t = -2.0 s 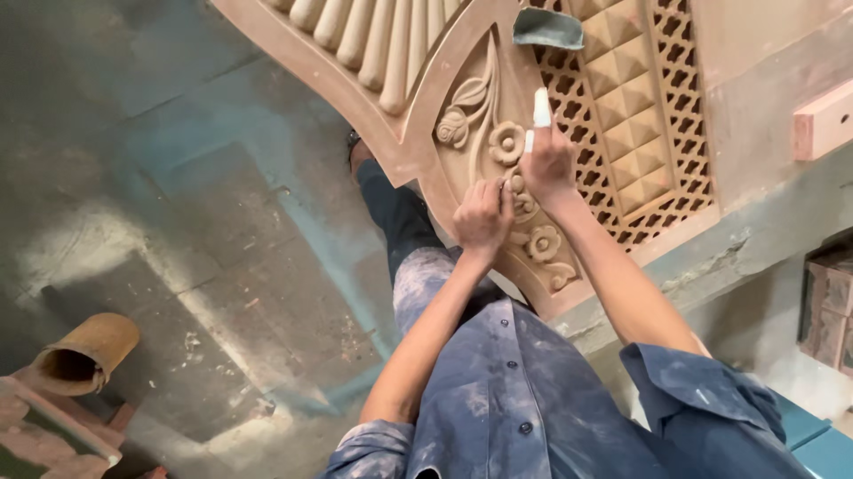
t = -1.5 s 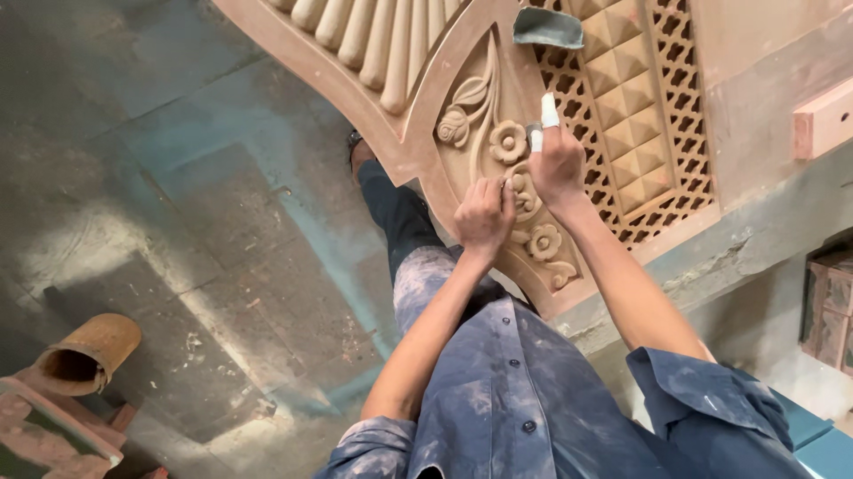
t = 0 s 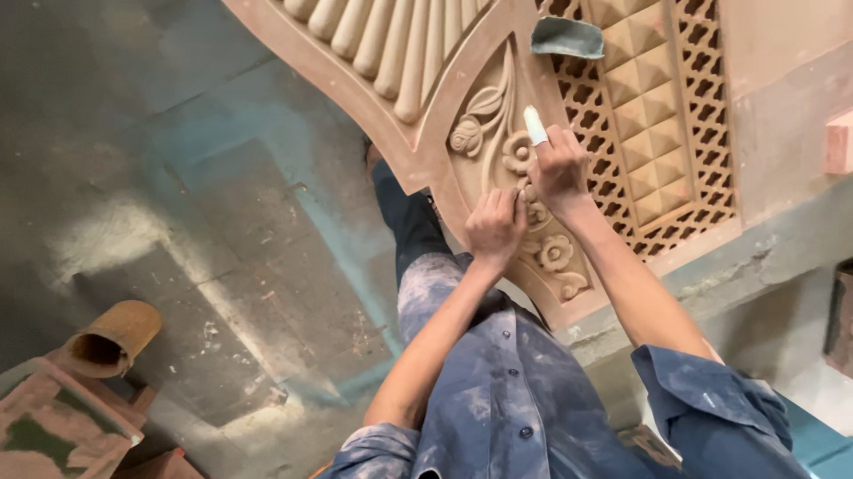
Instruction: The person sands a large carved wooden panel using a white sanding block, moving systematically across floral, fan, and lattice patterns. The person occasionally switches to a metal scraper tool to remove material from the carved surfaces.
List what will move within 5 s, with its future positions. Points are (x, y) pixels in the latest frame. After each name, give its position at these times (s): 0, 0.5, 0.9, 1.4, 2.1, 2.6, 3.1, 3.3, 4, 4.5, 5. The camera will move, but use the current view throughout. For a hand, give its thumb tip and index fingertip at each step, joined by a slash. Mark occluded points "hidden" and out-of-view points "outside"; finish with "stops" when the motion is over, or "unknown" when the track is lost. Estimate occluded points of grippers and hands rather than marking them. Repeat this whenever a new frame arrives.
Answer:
small folded gray sandpaper: hidden hidden hidden (586, 331) (544, 149) (538, 169) (532, 187) (530, 193) (507, 176) (491, 163) (480, 125)
left hand: (522, 193)/(517, 193) (519, 201)/(515, 196) (521, 240)/(534, 208) (509, 205)/(523, 164) (506, 240)/(518, 205) (496, 249)/(516, 213) (497, 250)/(520, 215) (509, 210)/(504, 209) (498, 143)/(494, 135) (494, 160)/(481, 160) (502, 126)/(477, 136)
right hand: (545, 152)/(539, 139) (521, 86)/(519, 85) (583, 238)/(592, 202) (581, 316)/(599, 303) (539, 133)/(557, 104) (503, 147)/(541, 105) (518, 164)/(535, 146) (527, 195)/(543, 166) (517, 207)/(534, 186) stops

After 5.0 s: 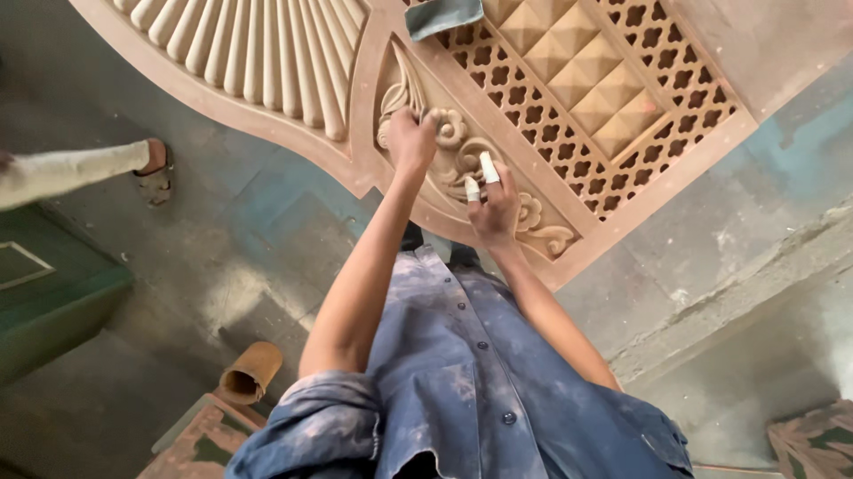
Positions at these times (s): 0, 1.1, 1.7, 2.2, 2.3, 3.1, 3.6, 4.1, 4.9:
small folded gray sandpaper: (418, 117) (386, 222) (360, 186) (338, 185) (344, 185) (368, 138) (385, 104) stops
long blue-gray sandpaper piece: (444, 16) (444, 16) (444, 16) (444, 16) (444, 16) outside (550, 77) (592, 163) (580, 81)
left hand: (442, 111)/(426, 127) (398, 215)/(390, 217) (365, 179)/(366, 176) (346, 176)/(349, 178) (351, 179)/(353, 185) (444, 23)/outside (550, 84)/(555, 82) (595, 186)/(591, 196) (536, 99)/(524, 81)
right hand: (471, 180)/(484, 155) (467, 164)/(480, 136) (462, 158)/(480, 129) (450, 175)/(478, 147) (452, 185)/(480, 159) (559, 290)/(579, 277) (647, 259)/(656, 240) (599, 179)/(610, 141) (595, 112)/(572, 70)

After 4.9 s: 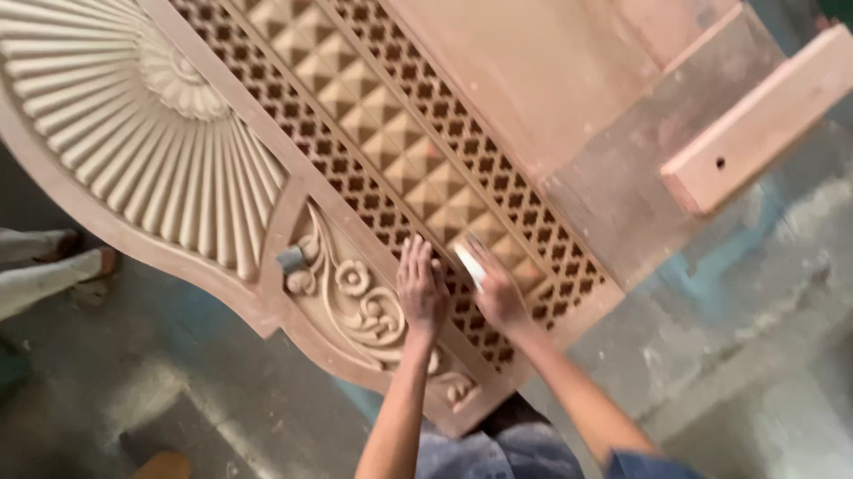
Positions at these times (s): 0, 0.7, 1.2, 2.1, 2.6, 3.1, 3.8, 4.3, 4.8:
long blue-gray sandpaper piece: (472, 250) (429, 190) (429, 193) (475, 264) (467, 274) (476, 279) (467, 279) (461, 261) (461, 266)
left hand: (434, 261)/(426, 243) (432, 265)/(417, 244) (430, 265)/(414, 241) (459, 291)/(483, 258) (470, 309)/(490, 282) (485, 325)/(498, 292) (465, 315)/(497, 299) (470, 292)/(489, 289) (468, 292)/(489, 288)
right hand: (485, 278)/(462, 244) (427, 233)/(424, 193) (420, 235)/(418, 220) (500, 285)/(493, 261) (533, 314)/(562, 305) (529, 313)/(556, 307) (528, 313)/(555, 301) stops

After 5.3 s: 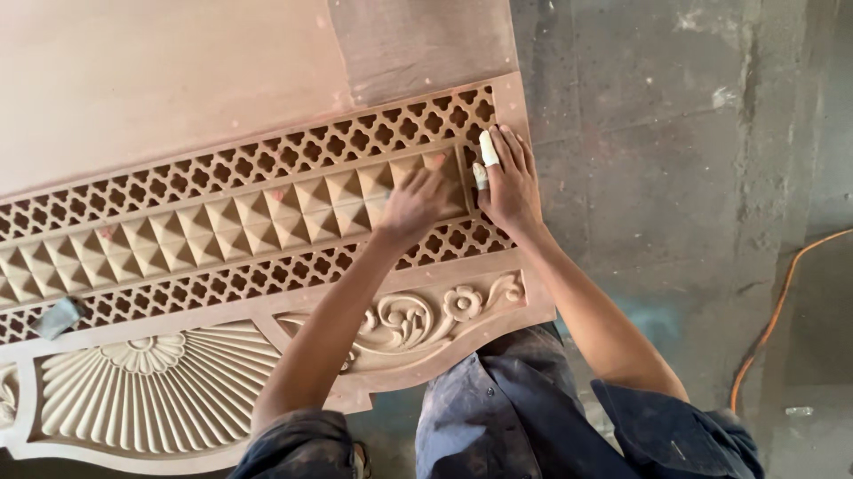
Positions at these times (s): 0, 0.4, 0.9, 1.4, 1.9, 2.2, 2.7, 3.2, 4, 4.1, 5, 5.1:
small folded gray sandpaper: (316, 355) (316, 355) (316, 355) (316, 355) (316, 355) (316, 355) (316, 355) (316, 355) (384, 312) (405, 283) (410, 176) (399, 181)
left hand: (442, 191)/(455, 172) (429, 189)/(438, 174) (427, 179)/(421, 174) (424, 181)/(422, 178) (422, 181)/(420, 170) (409, 183)/(406, 184) (377, 262)/(387, 241) (382, 308)/(361, 293) (399, 296)/(392, 291) (410, 280)/(406, 271) (325, 235)/(293, 243) (328, 235)/(298, 243)
right hand: (480, 167)/(485, 134) (473, 193)/(477, 145) (469, 185)/(476, 139) (466, 184)/(476, 149) (460, 189)/(473, 145) (461, 190)/(471, 176) (470, 184)/(469, 152) (478, 150)/(485, 113) (439, 246)/(421, 241) (430, 265)/(418, 256) (434, 166)/(418, 159) (416, 170)/(406, 160)

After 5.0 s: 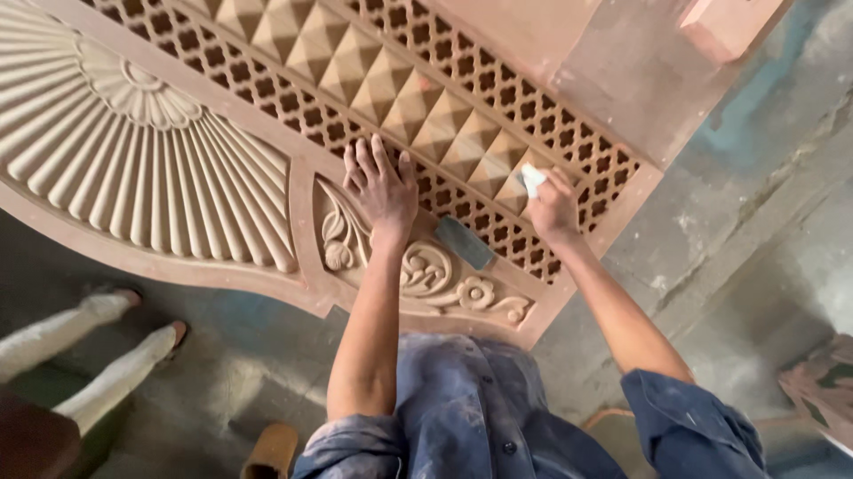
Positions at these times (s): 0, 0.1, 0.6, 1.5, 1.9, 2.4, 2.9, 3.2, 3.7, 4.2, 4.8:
small folded gray sandpaper: (522, 177) (514, 173) (508, 206) (532, 214) (541, 183) (533, 179) (470, 146) (471, 145) (439, 121) (453, 121) (423, 100)
left hand: (405, 154)/(372, 134) (406, 156)/(374, 137) (494, 210)/(487, 193) (526, 216)/(530, 212) (459, 176)/(452, 172) (428, 155)/(403, 137) (425, 158)/(402, 140) (429, 157)/(406, 141) (432, 159)/(410, 140) (435, 161)/(414, 140) (437, 160)/(418, 140)
right hand: (532, 182)/(527, 167) (518, 174)/(519, 159) (515, 209)/(519, 189) (536, 223)/(535, 209) (546, 184)/(546, 177) (544, 187)/(534, 176) (488, 159)/(480, 152) (490, 159)/(480, 146) (455, 130)/(445, 115) (457, 122)/(455, 113) (442, 111)/(437, 105)

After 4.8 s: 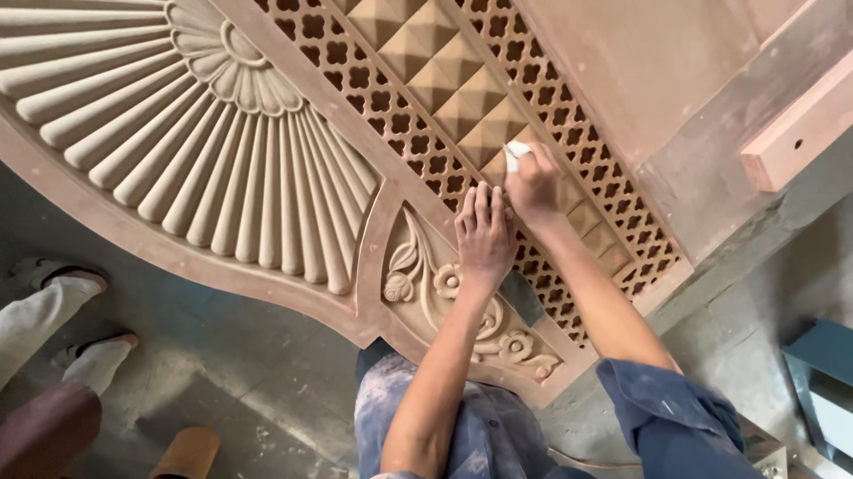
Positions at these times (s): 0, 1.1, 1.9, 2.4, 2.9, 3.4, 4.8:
small folded gray sandpaper: (510, 152) (482, 124) (475, 105) (449, 75) (416, 34) outside hidden
left hand: (509, 212)/(495, 188) (421, 120)/(403, 91) (424, 121)/(409, 90) (421, 124)/(411, 90) (423, 135)/(412, 99) (287, 15)/outside (297, 23)/outside
right hand: (521, 165)/(518, 158) (489, 130)/(482, 120) (482, 116)/(475, 105) (456, 79)/(447, 66) (427, 45)/(418, 29) (397, 12)/(388, 3) outside

